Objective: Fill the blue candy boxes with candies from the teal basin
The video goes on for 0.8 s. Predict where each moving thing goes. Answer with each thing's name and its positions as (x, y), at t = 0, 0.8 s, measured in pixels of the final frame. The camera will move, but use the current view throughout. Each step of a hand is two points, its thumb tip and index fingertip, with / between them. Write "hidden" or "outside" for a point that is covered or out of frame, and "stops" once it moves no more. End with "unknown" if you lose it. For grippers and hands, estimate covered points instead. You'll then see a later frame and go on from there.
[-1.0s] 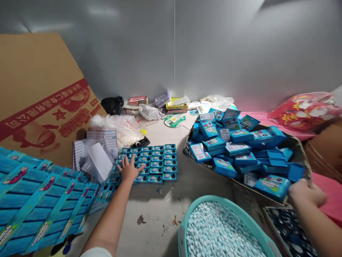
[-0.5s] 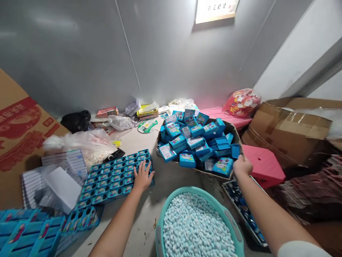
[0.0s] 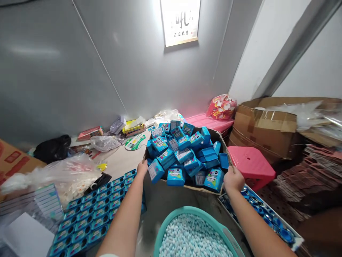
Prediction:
cardboard tray of blue candy boxes: (186, 157) (184, 164)

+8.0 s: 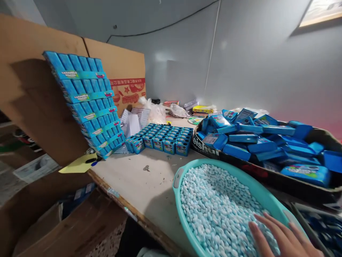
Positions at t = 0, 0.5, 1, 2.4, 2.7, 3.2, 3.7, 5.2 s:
blue candy box: hidden hidden hidden (197, 154) (197, 161) (199, 164) (197, 165) (213, 171)
blue candy box: hidden hidden hidden (240, 155) (284, 205) (249, 178) (217, 164) (212, 159)

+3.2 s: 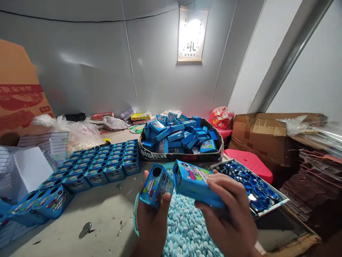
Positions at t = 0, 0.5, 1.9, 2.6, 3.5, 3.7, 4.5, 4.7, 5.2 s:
blue candy box: (156, 187) (155, 191) (170, 184) (167, 177) (174, 193) (173, 192) (170, 195) (172, 195) (174, 190)
blue candy box: (198, 183) (171, 178) (165, 171) (162, 167) (169, 180) (169, 179) (167, 180) (168, 180) (169, 176)
handful of blue and white candies: hidden hidden hidden (196, 189) (181, 175) (180, 177) (177, 180) (174, 182) hidden
left hand: (165, 189)/(148, 175) (171, 198)/(152, 174) (176, 194)/(162, 168) (174, 181)/(160, 164) (182, 200)/(172, 174) (182, 200)/(172, 174) (180, 201)/(173, 173) (181, 202)/(171, 172) (177, 197)/(166, 173)
right hand: (201, 196)/(211, 183) (171, 231)/(168, 224) (179, 238)/(165, 194) (189, 197)/(187, 193) (176, 167)/(181, 168) (175, 168)/(182, 173) (168, 186)/(166, 175) (177, 188)/(164, 171) (185, 227)/(185, 194)

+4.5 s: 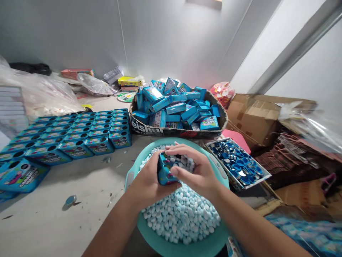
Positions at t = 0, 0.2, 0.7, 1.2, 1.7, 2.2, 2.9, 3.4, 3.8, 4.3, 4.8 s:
blue candy box: (168, 176) (170, 175) (172, 170) (169, 168) (171, 174) (172, 175) (172, 178) (170, 181) (172, 176) (170, 174) (168, 172)
blue candy box: (165, 160) (166, 159) (167, 155) (164, 152) (168, 158) (165, 160) (166, 161) (167, 164) (168, 160) (168, 157) (166, 155)
handful of blue and white candies: hidden hidden hidden (177, 183) (203, 154) (186, 153) (180, 166) hidden hidden hidden hidden
left hand: (180, 182)/(173, 152) (181, 183)/(170, 151) (175, 177)/(164, 151) (174, 174)/(161, 149) (176, 181)/(166, 153) (177, 181)/(167, 153) (179, 184)/(169, 153) (179, 183)/(170, 151) (178, 181)/(168, 151) (178, 179)/(166, 151) (175, 175)/(162, 148)
right hand: (170, 170)/(167, 156) (186, 176)/(165, 152) (181, 204)/(179, 170) (171, 195)/(165, 173) (187, 157)/(190, 153) (173, 153)/(178, 148) (188, 151)/(174, 160) (172, 161)/(164, 162) (180, 153)/(177, 156) (179, 159)/(172, 149) (180, 158)/(176, 162)

